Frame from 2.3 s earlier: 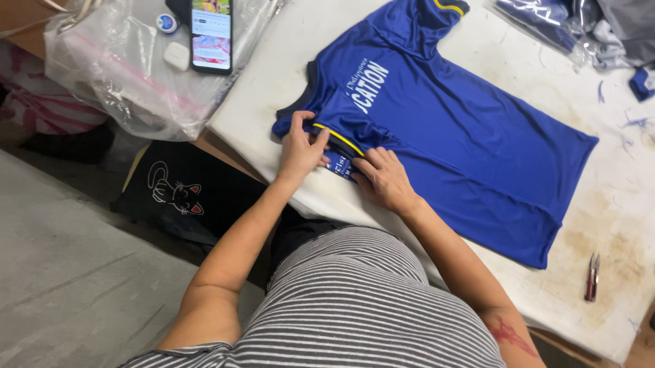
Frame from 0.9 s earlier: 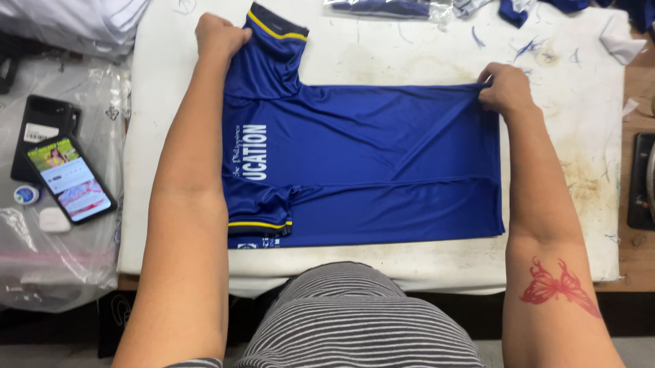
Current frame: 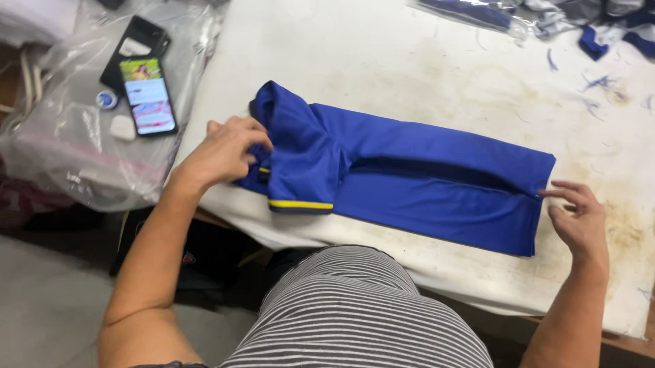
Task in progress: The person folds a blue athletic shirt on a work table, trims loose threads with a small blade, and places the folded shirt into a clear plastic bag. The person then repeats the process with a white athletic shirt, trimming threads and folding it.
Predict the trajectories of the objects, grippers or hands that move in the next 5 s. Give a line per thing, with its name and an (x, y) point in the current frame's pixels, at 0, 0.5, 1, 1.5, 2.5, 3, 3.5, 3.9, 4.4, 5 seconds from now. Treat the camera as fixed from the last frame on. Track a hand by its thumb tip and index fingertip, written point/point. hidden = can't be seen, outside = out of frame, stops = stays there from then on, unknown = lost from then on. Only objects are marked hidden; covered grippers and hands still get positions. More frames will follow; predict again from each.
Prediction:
blue athletic shirt: (399, 179) (389, 169) (396, 172) (388, 177) (390, 173) (404, 174) (392, 170) (374, 171) stops
left hand: (250, 147)/(263, 143) (252, 86)/(257, 77) (269, 85)/(264, 77) (282, 205)/(291, 200) (248, 159)/(244, 157) (274, 142)/(272, 139) (280, 140)/(272, 137) (343, 169)/(352, 158) (357, 171)/(361, 164) (373, 160)/(374, 160)
right hand: (558, 200)/(551, 187) (536, 148)/(554, 146) (457, 128)/(477, 106) (349, 202)/(330, 191) (314, 162)/(313, 141) (345, 153)/(344, 146) (333, 133)/(342, 132) (505, 191)/(503, 182) (458, 147)/(469, 147) (522, 186)/(527, 185)

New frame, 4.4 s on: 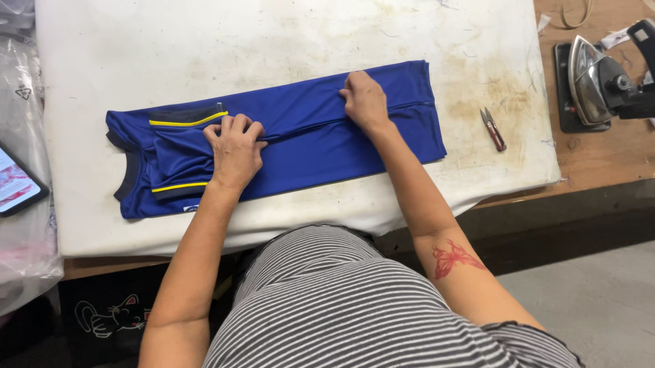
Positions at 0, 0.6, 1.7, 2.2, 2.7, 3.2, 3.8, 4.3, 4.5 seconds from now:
blue athletic shirt: (281, 138) (283, 140) (244, 141) (243, 140) (243, 138) (241, 137) (228, 133) (182, 146) (197, 143)
left hand: (263, 144)/(262, 135) (273, 128)/(274, 127) (308, 136)/(288, 112) (303, 154)/(298, 127) (302, 142)/(284, 116) (326, 153)/(321, 126) (329, 147)/(334, 137) (144, 188)/(113, 186) (158, 179)/(135, 180)
right hand: (345, 81)/(355, 77) (417, 93)/(420, 90) (316, 92)/(321, 85) (284, 85)/(290, 79) (278, 83)/(279, 80) (311, 53)/(314, 45) (335, 71)/(313, 63) (110, 109)/(107, 88) (129, 103)/(128, 87)

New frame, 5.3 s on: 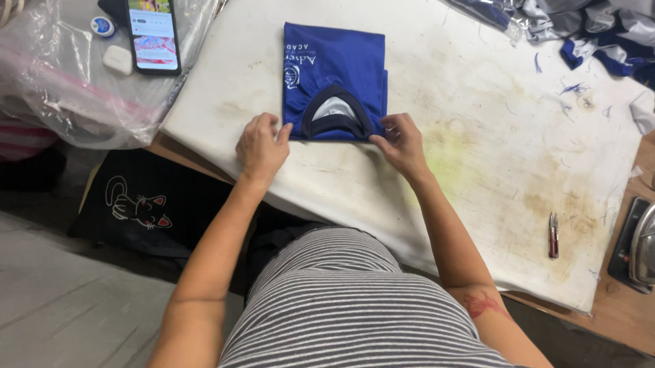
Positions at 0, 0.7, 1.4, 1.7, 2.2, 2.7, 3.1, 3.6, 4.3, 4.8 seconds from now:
left hand: (285, 130)/(275, 125) (300, 119)/(287, 107) (292, 66)/(288, 64) (298, 72)/(290, 76) (296, 77)/(288, 74) (298, 112)/(295, 89) (321, 128)/(301, 88) (365, 159)/(373, 124) (297, 133)/(282, 123) (322, 136)/(326, 130)
right hand: (377, 135)/(385, 124) (366, 80)/(383, 92) (374, 79)/(385, 86) (378, 68)/(390, 82) (382, 74)/(396, 73) (379, 91)/(391, 85) (327, 73)/(332, 72) (397, 74)/(399, 70) (369, 97)/(386, 105) (369, 104)/(385, 110)

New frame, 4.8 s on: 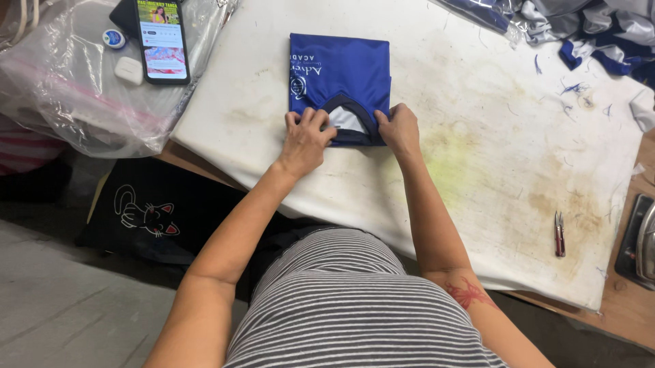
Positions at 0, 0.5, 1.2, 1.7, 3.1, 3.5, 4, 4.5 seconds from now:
blue athletic shirt: (340, 89) (366, 116) (371, 141) (370, 154) (369, 145) stops
clear plastic shirt bag: hidden hidden hidden hidden hidden (97, 66) (33, 19) outside
left hand: (327, 140)/(331, 134) (309, 117)/(313, 114) (318, 104)/(315, 98) (331, 158)/(316, 147) (87, 37)/(51, 22) (74, 20)/(59, 20) outside outside
right hand: (373, 108)/(388, 114) (378, 155)/(375, 163) (397, 176)/(404, 188) (325, 127)/(316, 113) (428, 127)/(431, 130) (432, 135)/(436, 138) (425, 138)/(430, 142) (347, 70)/(361, 14)

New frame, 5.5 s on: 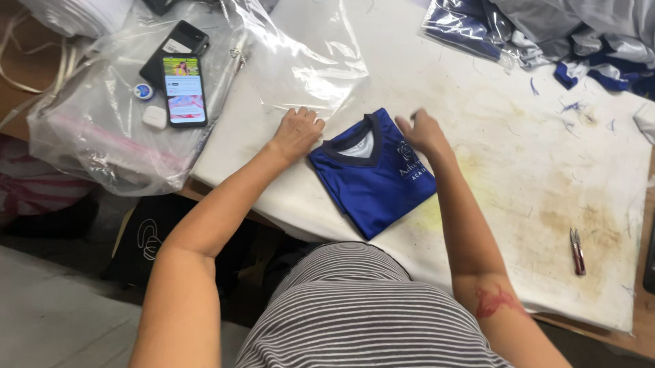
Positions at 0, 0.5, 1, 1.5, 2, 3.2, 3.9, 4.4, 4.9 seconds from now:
blue athletic shirt: (372, 174) (371, 176) (370, 168) (369, 146) (367, 132) (373, 121) (347, 91) (352, 117) (363, 149)
clear plastic shirt bag: (302, 56) (326, 53) (334, 49) (317, 51) (316, 55) (314, 61) (294, 38) (311, 50) (327, 83)
left hand: (320, 133)/(317, 127) (334, 118)/(362, 99) (343, 120)/(362, 112) (314, 127)/(323, 96) (301, 126)/(319, 101) (320, 141)/(315, 99) (303, 122)/(317, 90) (310, 143)/(319, 109) (315, 184)/(324, 144)
right hand: (389, 119)/(410, 114) (382, 136)/(382, 131) (379, 122)/(381, 122) (369, 94)/(382, 96) (375, 77)/(392, 67) (343, 170)/(337, 149) (310, 119)/(301, 100) (389, 93)/(390, 97) (361, 201)/(350, 177)

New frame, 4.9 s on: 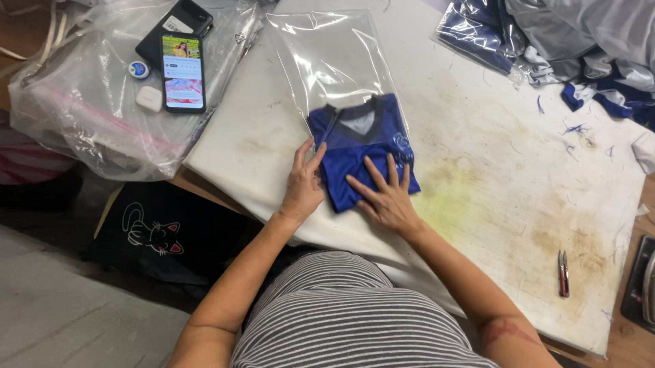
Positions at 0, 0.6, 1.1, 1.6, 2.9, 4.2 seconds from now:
blue athletic shirt: (363, 151) (317, 78) (305, 65) (306, 103) stops
clear plastic shirt bag: (333, 80) (323, 80) (315, 77) (312, 96) (313, 107) (325, 128)
left hand: (311, 182)/(324, 143) (305, 180)/(312, 134) (300, 188)/(310, 146) (301, 68)/(291, 37) (307, 190)/(312, 165) (309, 168)/(320, 141)
right hand: (356, 204)/(347, 178) (309, 148)/(297, 128) (295, 121)/(282, 102) (314, 87)/(315, 57) (356, 183)/(356, 169) (440, 278)/(442, 280)

